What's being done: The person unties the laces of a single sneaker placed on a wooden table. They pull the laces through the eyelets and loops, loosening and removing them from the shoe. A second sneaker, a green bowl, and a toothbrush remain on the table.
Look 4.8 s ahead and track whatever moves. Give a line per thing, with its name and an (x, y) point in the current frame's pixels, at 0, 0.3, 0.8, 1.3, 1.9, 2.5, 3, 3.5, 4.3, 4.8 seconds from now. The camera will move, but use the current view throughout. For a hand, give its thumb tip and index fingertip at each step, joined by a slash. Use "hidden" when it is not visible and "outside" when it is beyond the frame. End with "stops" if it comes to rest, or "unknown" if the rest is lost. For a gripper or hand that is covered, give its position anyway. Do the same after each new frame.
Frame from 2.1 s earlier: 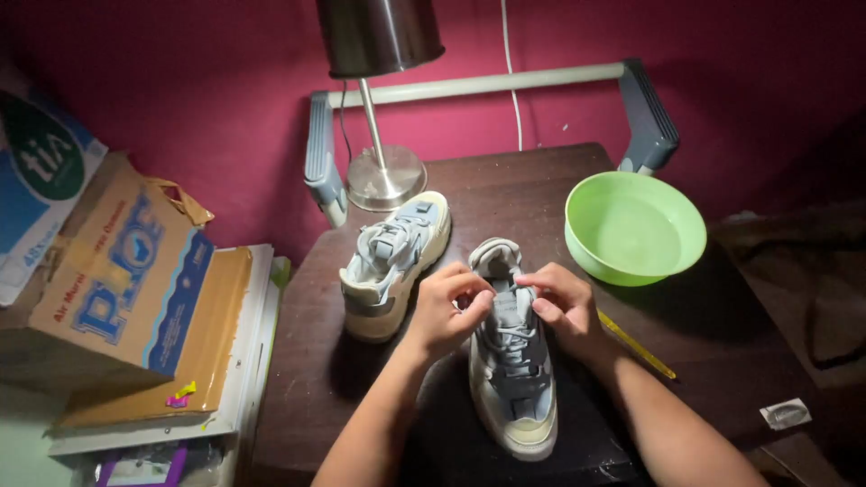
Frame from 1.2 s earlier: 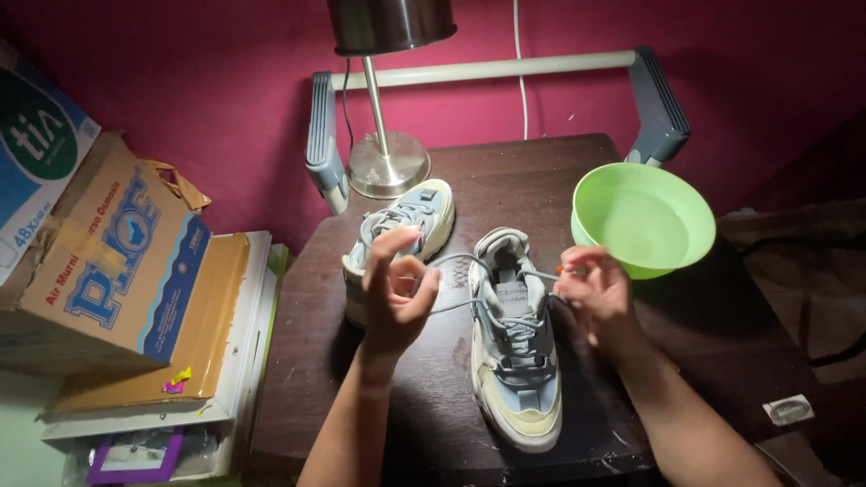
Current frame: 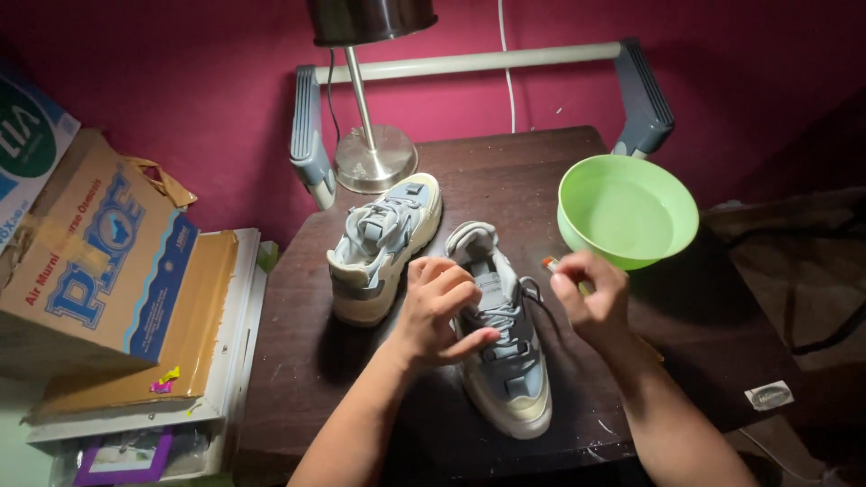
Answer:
grey shoelace: (502, 319) (502, 320) (504, 318) (501, 321) (499, 324) (499, 328) (510, 334) stops
left hand: (496, 332)/(470, 309) (522, 291)/(500, 269) (496, 289)/(503, 272) (496, 288)/(501, 275) (492, 285)/(496, 262) (494, 283)/(488, 251) (493, 284)/(484, 253) (497, 287)/(487, 252) (495, 289)/(475, 238) (497, 285)/(478, 288)
right hand: (550, 272)/(552, 269) (510, 303)/(527, 316) (506, 304)/(518, 315) (508, 311)/(529, 319) (510, 325)/(531, 337) (526, 321)/(540, 334) (519, 342)/(545, 353) (509, 313)/(522, 327) (520, 348)/(547, 350) (519, 347)/(538, 346)

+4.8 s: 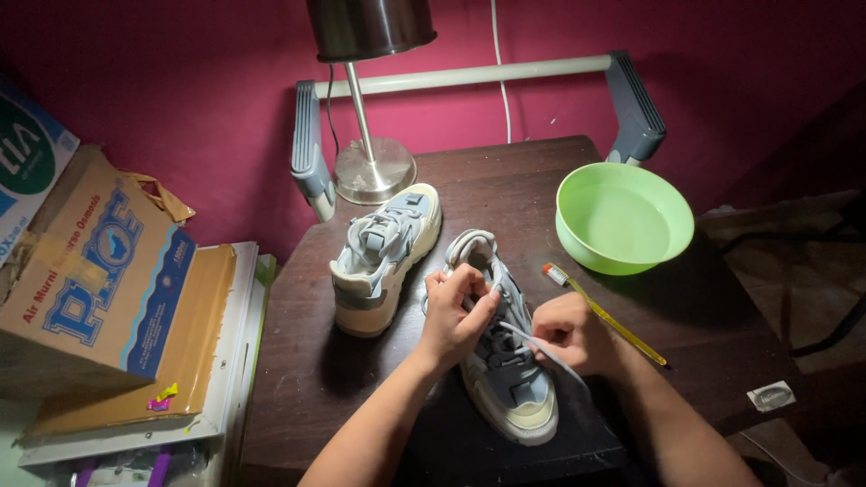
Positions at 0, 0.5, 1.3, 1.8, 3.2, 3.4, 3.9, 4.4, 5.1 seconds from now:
grey shoelace: (520, 337) (518, 336) (498, 333) (482, 329) (485, 326) (493, 336) (495, 331) (502, 353) (497, 340)
left hand: (500, 294)/(482, 297) (498, 293)/(480, 295) (451, 316)/(458, 291) (447, 316)/(447, 299) (473, 304)/(462, 306) (474, 303)/(464, 303) (474, 296)/(465, 301) (476, 293)/(457, 302) (478, 289)/(466, 298)
right hand: (524, 354)/(542, 353) (515, 324)/(528, 337) (545, 287)/(545, 292) (468, 331)/(487, 328) (482, 331)/(495, 334) (490, 340)/(506, 343) (486, 331)/(503, 332) (516, 387)/(536, 380) (494, 333)/(503, 333)

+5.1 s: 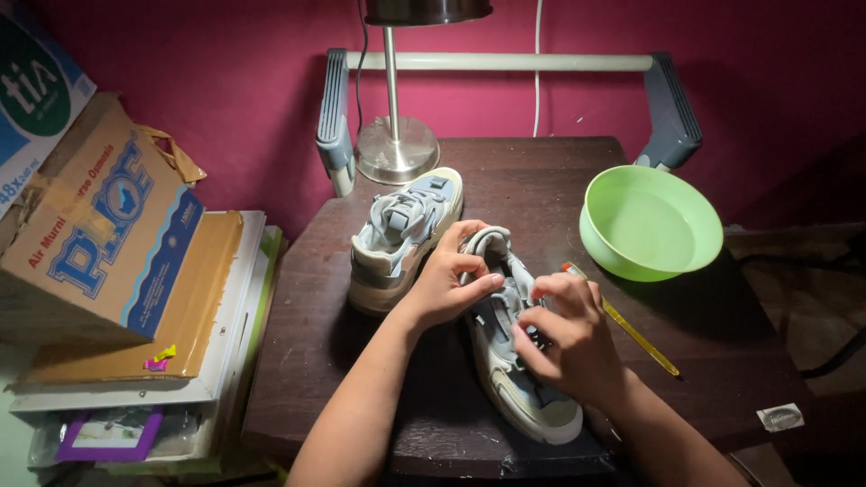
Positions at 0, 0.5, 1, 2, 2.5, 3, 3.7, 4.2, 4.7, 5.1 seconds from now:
grey shoelace: (518, 334) (515, 335) (522, 348) (538, 348) (540, 351) (541, 353) (520, 353) (517, 365) (517, 345) (506, 346)
left hand: (502, 281)/(487, 289) (500, 281)/(488, 290) (497, 281)/(484, 291) (522, 317)/(519, 296) (528, 334)/(481, 333) (521, 323)/(506, 321) (482, 303)/(489, 291) (501, 338)/(476, 343) (496, 372)/(515, 369) (491, 288)/(492, 271)
right hand: (515, 327)/(524, 327) (495, 336)/(524, 332) (531, 375)/(543, 379) (544, 325)/(551, 319) (560, 315)/(533, 312) (561, 299)/(539, 297) (546, 313)/(543, 313) (528, 375)/(546, 377) (546, 281)/(543, 272) (513, 312)/(521, 316)

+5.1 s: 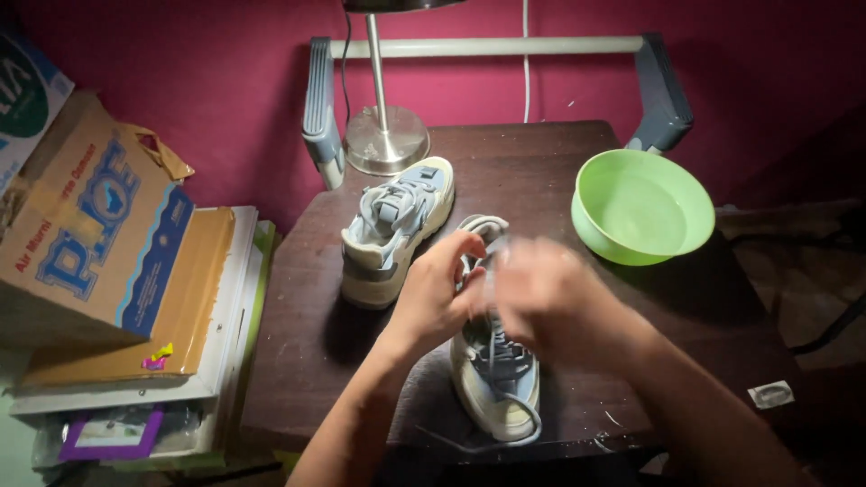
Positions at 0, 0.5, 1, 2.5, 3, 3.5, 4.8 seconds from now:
grey shoelace: (497, 334) (493, 306) (498, 300) (493, 323) (492, 332) (497, 341) (495, 340)
left hand: (482, 277)/(481, 260) (395, 300)/(377, 258) (424, 167)/(450, 131) (473, 320)/(491, 285) (477, 319)/(495, 276) (476, 321)/(496, 276) (480, 334)/(496, 275)
right hand: (502, 300)/(511, 305) (714, 299)/(692, 310) (537, 173)/(525, 169) (501, 337)/(515, 338) (490, 337)/(502, 338) (473, 369)/(518, 340) (496, 350)/(508, 358)

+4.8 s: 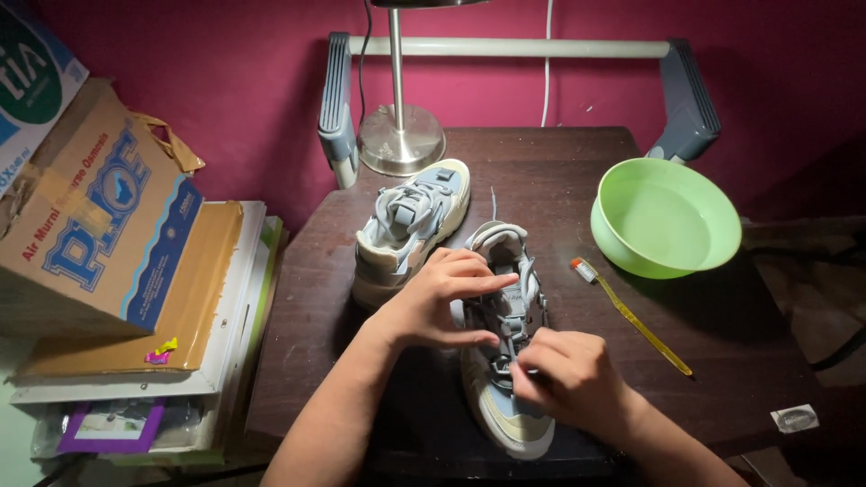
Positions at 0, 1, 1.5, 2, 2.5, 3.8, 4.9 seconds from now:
grey shoelace: (514, 352) (516, 354) (516, 354) (513, 353) (534, 363) (524, 352) (522, 355)
left hand: (497, 345)/(517, 284) (501, 340)/(517, 280) (499, 340)/(516, 280) (498, 340)/(516, 286) (510, 325)/(480, 314) (534, 361)/(503, 364) (529, 379)/(503, 368)
right hand: (515, 362)/(528, 371) (513, 396)/(550, 391) (524, 391)/(550, 394) (511, 368)/(527, 374) (537, 342)/(535, 348) (539, 334)/(528, 323) (535, 327)/(530, 324)

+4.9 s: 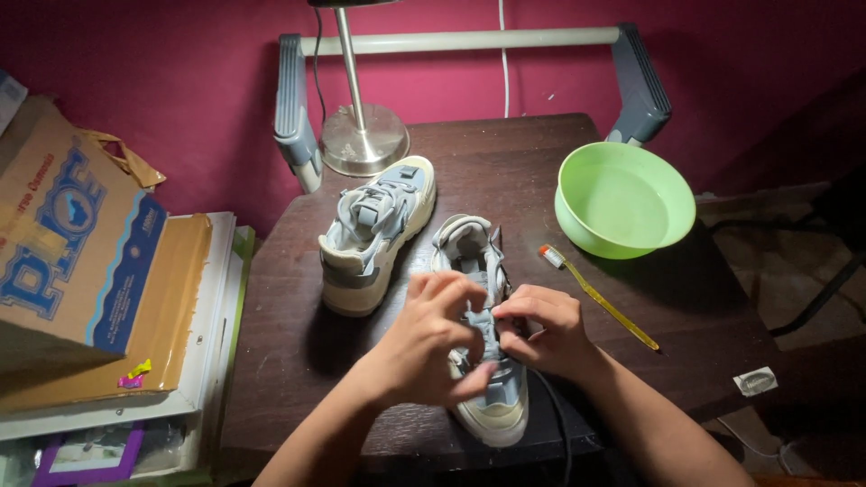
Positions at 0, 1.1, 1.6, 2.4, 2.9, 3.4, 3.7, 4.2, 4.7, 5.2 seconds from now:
left hand: (494, 370)/(469, 361) (507, 348)/(476, 330) (495, 331)/(485, 336) (497, 337)/(488, 330) (507, 378)/(478, 350) (455, 332)/(467, 325) (488, 331)/(459, 334) (487, 356)/(478, 350) (481, 355)/(465, 363) (485, 358)/(470, 358)
right hand: (501, 318)/(494, 315) (488, 346)/(493, 318) (497, 329)/(492, 326) (505, 332)/(494, 324) (505, 323)/(498, 321) (495, 327)/(492, 321) (512, 322)/(505, 308) (516, 312)/(512, 299) (501, 321)/(498, 305) (514, 312)/(508, 303)

